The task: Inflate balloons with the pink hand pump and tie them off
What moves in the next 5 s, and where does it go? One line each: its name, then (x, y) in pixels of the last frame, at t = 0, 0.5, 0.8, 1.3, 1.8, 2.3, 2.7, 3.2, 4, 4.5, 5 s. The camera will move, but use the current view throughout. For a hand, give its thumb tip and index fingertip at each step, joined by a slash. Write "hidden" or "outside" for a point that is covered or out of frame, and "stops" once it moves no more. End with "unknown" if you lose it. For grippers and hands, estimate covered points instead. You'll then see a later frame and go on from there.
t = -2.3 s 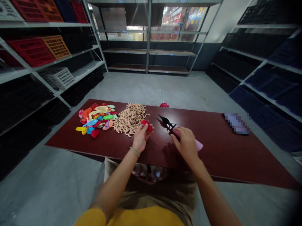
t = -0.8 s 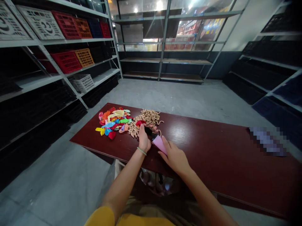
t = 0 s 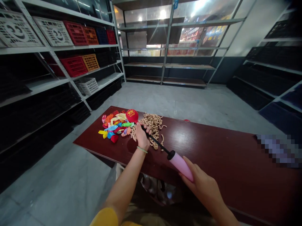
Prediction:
pink hand pump: (178, 163) (160, 136) (165, 133) (163, 136) (160, 138) (163, 140) (163, 139) (169, 146) (175, 153) (157, 139) (174, 154)
red balloon with gold print: (132, 116) (137, 110) (127, 109) (127, 111) (132, 109) (126, 111) (136, 112) (130, 112) (131, 111) (139, 110) (130, 110)
left hand: (139, 121)/(142, 125) (143, 117)/(146, 121) (135, 115)/(137, 117) (137, 116)/(139, 119) (139, 116)/(141, 119) (136, 117)/(138, 120) (144, 119)/(146, 122) (138, 117)/(140, 121) (137, 117)/(139, 120) (144, 119)/(146, 122) (137, 116)/(139, 120)
right hand: (184, 172)/(184, 156) (165, 144)/(166, 134) (174, 140)/(170, 132) (170, 143)/(169, 133) (170, 149)/(167, 140) (170, 149)/(166, 138) (169, 148)/(165, 137) (174, 155)/(170, 144) (182, 165)/(179, 149) (161, 149)/(161, 137) (181, 166)/(179, 149)

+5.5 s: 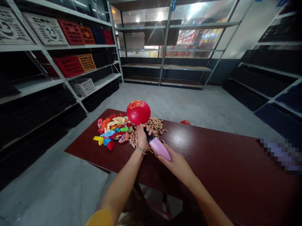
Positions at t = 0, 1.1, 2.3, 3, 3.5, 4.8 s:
pink hand pump: (158, 146) (157, 146) (167, 157) (157, 146) (174, 162) (204, 155)
red balloon with gold print: (138, 112) (139, 112) (132, 111) (134, 112) (135, 113) (144, 107)
right hand: (160, 157)/(161, 144) (161, 158)/(162, 143) (173, 171)/(172, 154) (161, 156)/(163, 144) (181, 176)/(180, 159) (212, 167)/(212, 153)

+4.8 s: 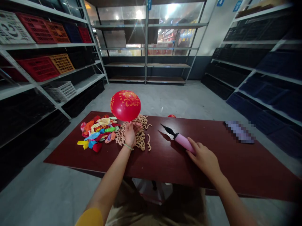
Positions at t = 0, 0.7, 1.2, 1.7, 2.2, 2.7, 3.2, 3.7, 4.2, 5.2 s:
pink hand pump: (182, 141) (181, 140) (188, 146) stops
red balloon with gold print: (126, 105) (136, 113) (132, 114) (134, 117) (148, 125) (151, 122) (155, 142) (158, 151) (156, 150) (155, 149)
tan balloon tie: (149, 142) (149, 142) (149, 142) (154, 139) (153, 135) (152, 130) (150, 123) hidden hidden hidden
left hand: (132, 121)/(135, 124) (136, 132)/(138, 134) (135, 133)/(137, 135) (140, 136)/(143, 139) (152, 142)/(150, 145) (144, 132)/(143, 138) (150, 139)/(144, 145) (148, 136)/(141, 144) (145, 136)/(137, 142) (141, 134)/(141, 128)
right hand: (189, 149)/(189, 138) (182, 144)/(185, 134) (151, 146)/(155, 145) (155, 136)/(154, 138) unknown

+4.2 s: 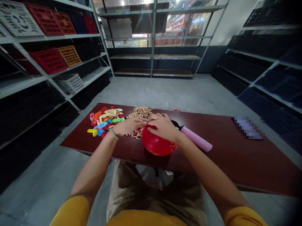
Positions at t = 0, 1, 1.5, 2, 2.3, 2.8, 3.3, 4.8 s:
red balloon with gold print: (159, 139) (159, 139) (163, 138) (163, 137) (163, 137) (166, 139) (166, 140) (166, 142)
tan balloon tie: hidden hidden (150, 126) (152, 118) (153, 120) (155, 123) (158, 127) (164, 128)
left hand: (150, 125)/(142, 131) (146, 124)/(146, 119) (152, 119)/(153, 119) (154, 119)/(153, 120) (155, 120)/(154, 123) (157, 123)/(156, 124) (155, 123)/(153, 124) (163, 132)/(163, 133)
right hand: (148, 127)/(147, 128) (149, 123)/(150, 128) (154, 124)/(154, 128) (153, 124)/(154, 123) (154, 124)/(157, 123) (157, 122)/(157, 122) (165, 125)/(164, 129) (166, 123)/(161, 124)

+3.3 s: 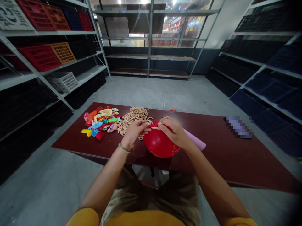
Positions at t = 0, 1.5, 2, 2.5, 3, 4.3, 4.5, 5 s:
tan balloon tie: (154, 127) (160, 127) (158, 129) (158, 130) (148, 132) (149, 137) (149, 137) (148, 134)
left hand: (151, 123)/(149, 124) (159, 132)/(159, 132) (154, 136)/(157, 137) (156, 133)/(154, 131) (155, 132)/(154, 132) (152, 137)/(150, 134) (151, 136)/(149, 133) (149, 132)/(151, 129)
right hand: (161, 125)/(159, 129) (161, 123)/(157, 123) (157, 124)/(157, 124) (158, 124)/(158, 123) (158, 128)/(155, 125) (154, 133)/(152, 133) stops

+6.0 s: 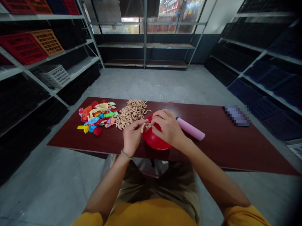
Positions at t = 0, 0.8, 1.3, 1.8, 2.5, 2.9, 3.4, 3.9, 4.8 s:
red balloon with gold print: (158, 133) (159, 133) (156, 108) (155, 100) (167, 86) (155, 96) hidden hidden hidden
tan balloon tie: (145, 126) (146, 123) (133, 111) (148, 118) (162, 98) hidden hidden hidden hidden
dark red balloon: (97, 131) (97, 131) (97, 131) (97, 131) (97, 131) (97, 131) (97, 131) (100, 127) (152, 121)
left hand: (148, 123)/(147, 121) (147, 120)/(145, 118) (133, 110)/(131, 108) (149, 117)/(148, 116) (128, 117)/(128, 113) (113, 118)/(115, 117) (88, 130)/(88, 128) (94, 132)/(96, 129) (158, 129)/(157, 126)
right hand: (153, 125)/(153, 126) (156, 128)/(157, 128) (173, 118)/(193, 98) (168, 106)/(170, 100) (172, 85)/(182, 86) (159, 94)/(165, 90) (102, 127)/(98, 125) (99, 127)/(102, 127) (151, 118)/(155, 120)

